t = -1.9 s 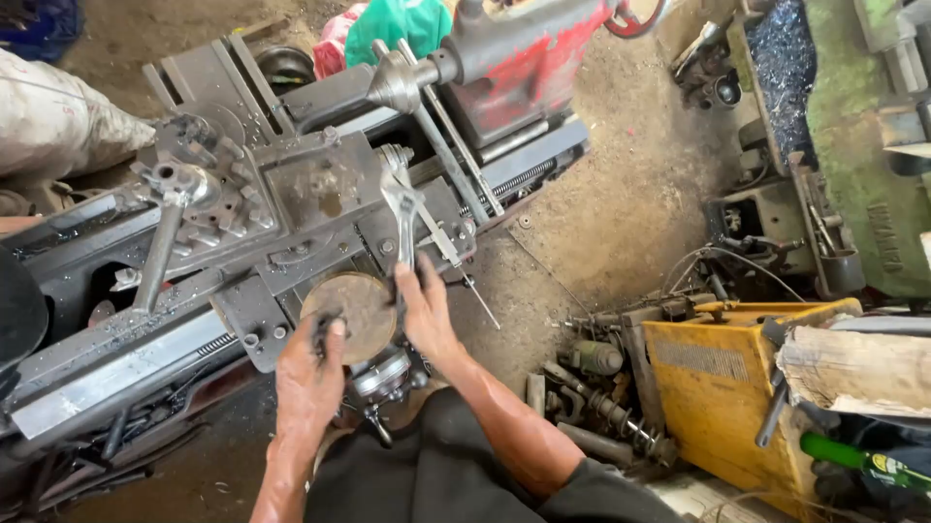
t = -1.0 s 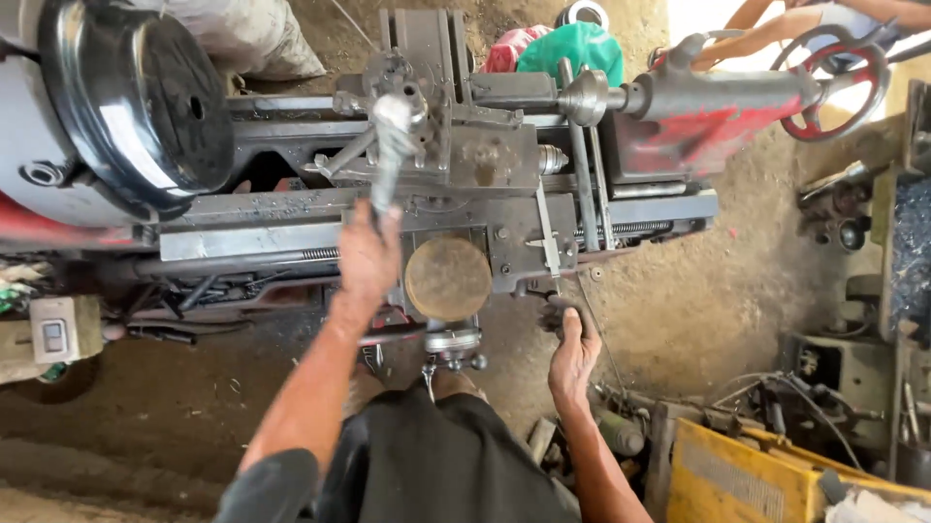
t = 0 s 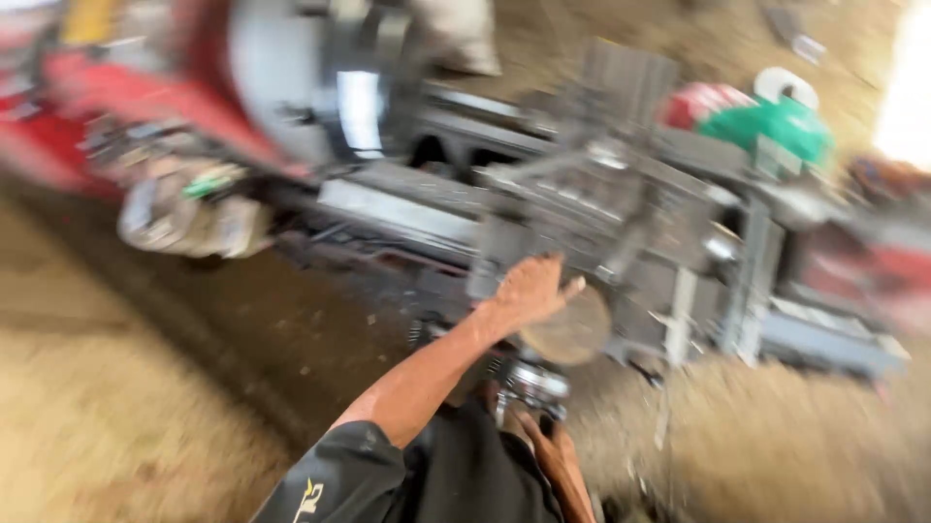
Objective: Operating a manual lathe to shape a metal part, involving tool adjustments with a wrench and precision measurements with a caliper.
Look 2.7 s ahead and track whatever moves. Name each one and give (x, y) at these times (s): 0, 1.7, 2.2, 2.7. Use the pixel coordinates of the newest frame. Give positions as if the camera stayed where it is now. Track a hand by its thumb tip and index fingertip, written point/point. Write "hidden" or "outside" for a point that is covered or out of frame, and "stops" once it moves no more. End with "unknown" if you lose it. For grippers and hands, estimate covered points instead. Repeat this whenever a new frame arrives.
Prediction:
silver adjustable wrench: (570, 244) (656, 248) stops
small dark rag: (544, 424) hidden (577, 363) (509, 386)
cross-slide crank with silver dial: (531, 389) (531, 389) (531, 389) (549, 380)
dark switch lever: hidden (128, 182) (147, 212) (147, 212)
left hand: (581, 274)/(550, 270) (110, 164)/(100, 161) (241, 232)/(236, 204) (459, 354)/(456, 337)

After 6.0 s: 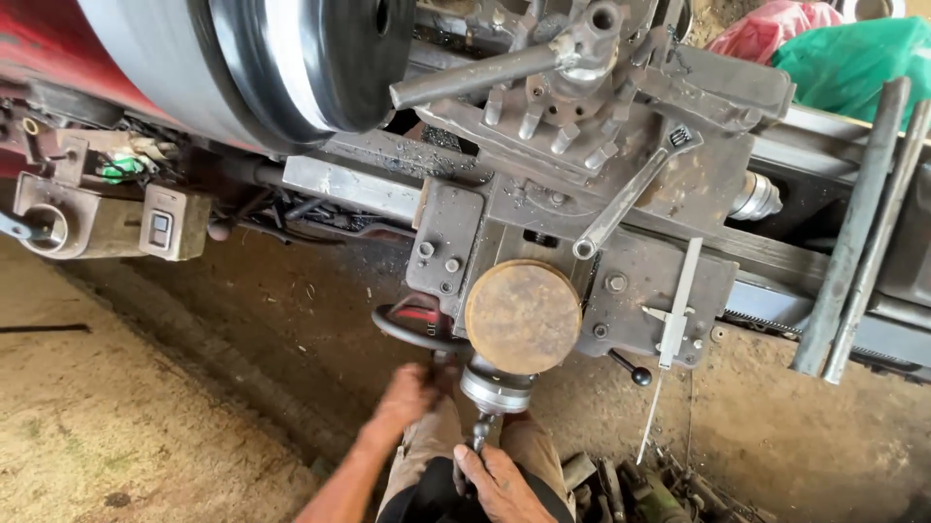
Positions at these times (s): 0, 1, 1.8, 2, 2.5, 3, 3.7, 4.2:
left hand: (444, 373)/(444, 376) (454, 372)/(451, 350) (416, 333)/(468, 362) (418, 332)/(466, 364) (401, 336)/(379, 323) (380, 309)/(376, 320) stops
right hand: (459, 480)/(461, 456) (455, 450)/(461, 492) (458, 452)/(469, 494) (459, 452)/(471, 498) (460, 454)/(478, 487) (455, 457)/(487, 480) (453, 461)/(471, 488) (451, 461)/(468, 485)

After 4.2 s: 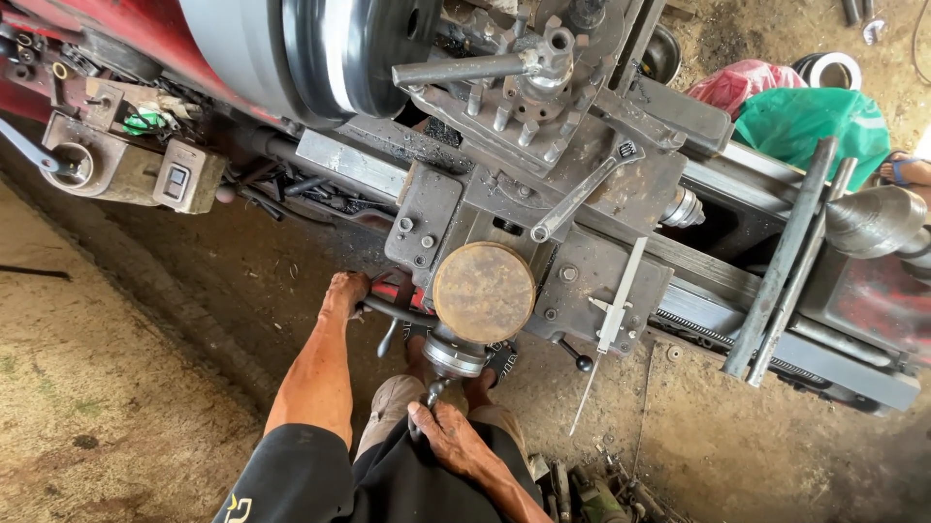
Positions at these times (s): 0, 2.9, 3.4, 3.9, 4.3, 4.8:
small dark rag: hidden hidden hidden (761, 465) (651, 390) (643, 371)
left hand: (360, 282)/(362, 294) (405, 368)/(387, 358) (437, 355)/(417, 342) (443, 368)/(428, 348) (425, 348)/(419, 327) (367, 315)/(352, 313)

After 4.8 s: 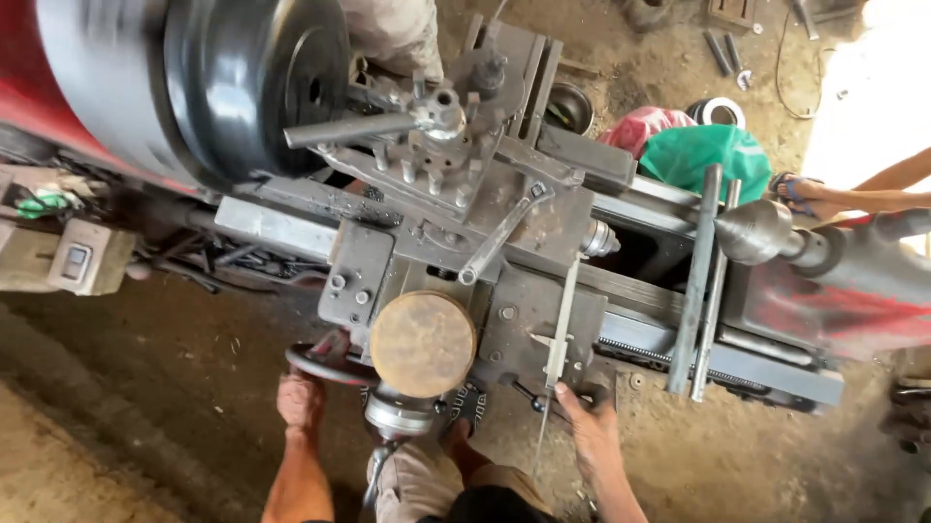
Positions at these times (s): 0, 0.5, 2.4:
steel vernier caliper: (559, 343) (592, 349) (60, 509)
small dark rag: (589, 395) (617, 397) outside
red-spoked carriage handwheel: (330, 363) (356, 368) (430, 493)
left hand: (314, 374)/(299, 374) (351, 376)/(355, 379) outside
right hand: (562, 388)/(575, 376) (588, 395)/(595, 379) (901, 221)/(923, 209)

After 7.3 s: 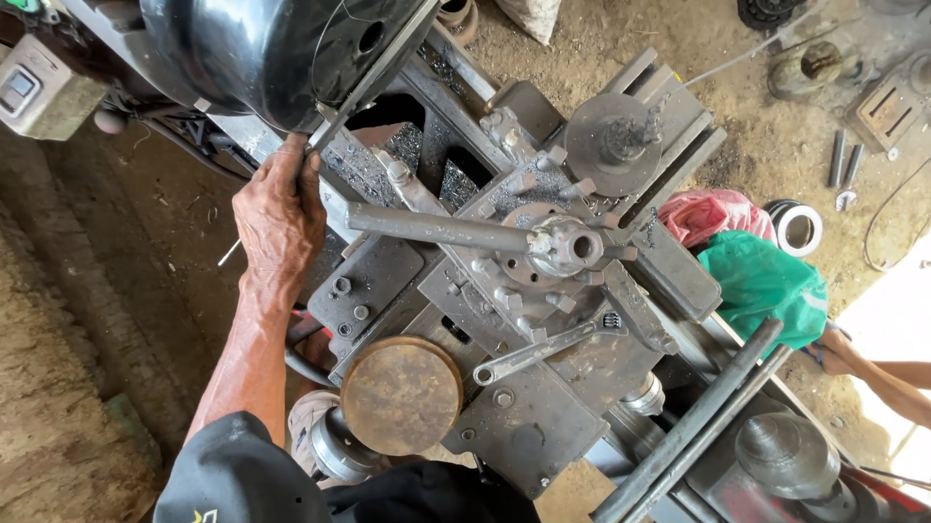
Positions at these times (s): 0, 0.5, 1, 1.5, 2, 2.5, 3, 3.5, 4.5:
steel vernier caliper: (335, 119) (209, 282) (522, 490) (510, 461) stops
small dark rag: hidden hidden hidden outside (282, 514) (260, 495) (266, 509) (231, 496) hidden
red-spoked carriage handwheel: (305, 349) (305, 349) (305, 349) (305, 349) (305, 349) (305, 349) (288, 336) (291, 328) (269, 327)
cross-slide crank with silver dial: (337, 450) (337, 450) (337, 450) (337, 450) (333, 448) (310, 446) (310, 448) (308, 440) (310, 440)
left hand: (312, 154)/(313, 136) (185, 316)/(175, 298) (480, 513)/(475, 504) outside outside outside (261, 356)/(229, 326) (240, 333)/(236, 317) (298, 368)/(317, 377)

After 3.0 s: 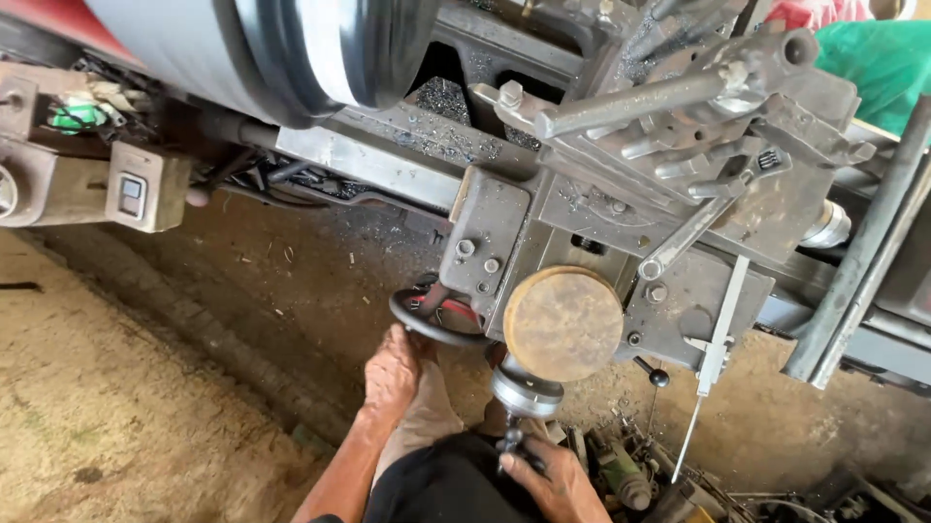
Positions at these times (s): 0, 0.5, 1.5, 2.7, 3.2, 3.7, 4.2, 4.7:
small dark rag: (527, 456) (493, 455) hidden hidden hidden hidden hidden hidden
red-spoked carriage handwheel: (439, 317) (430, 311) (427, 313) (425, 322) (421, 320) stops
left hand: (432, 341)/(394, 326) (396, 330)/(384, 319) (479, 336)/(487, 341) (404, 293)/(409, 296) (403, 289)/(400, 296) stops
right hand: (502, 456)/(499, 449) (494, 450)/(473, 455) (469, 400)/(475, 388) (486, 426)/(493, 403) (504, 462)/(517, 416) (517, 438)/(504, 412) (504, 423)/(500, 415) (507, 428)/(495, 412)

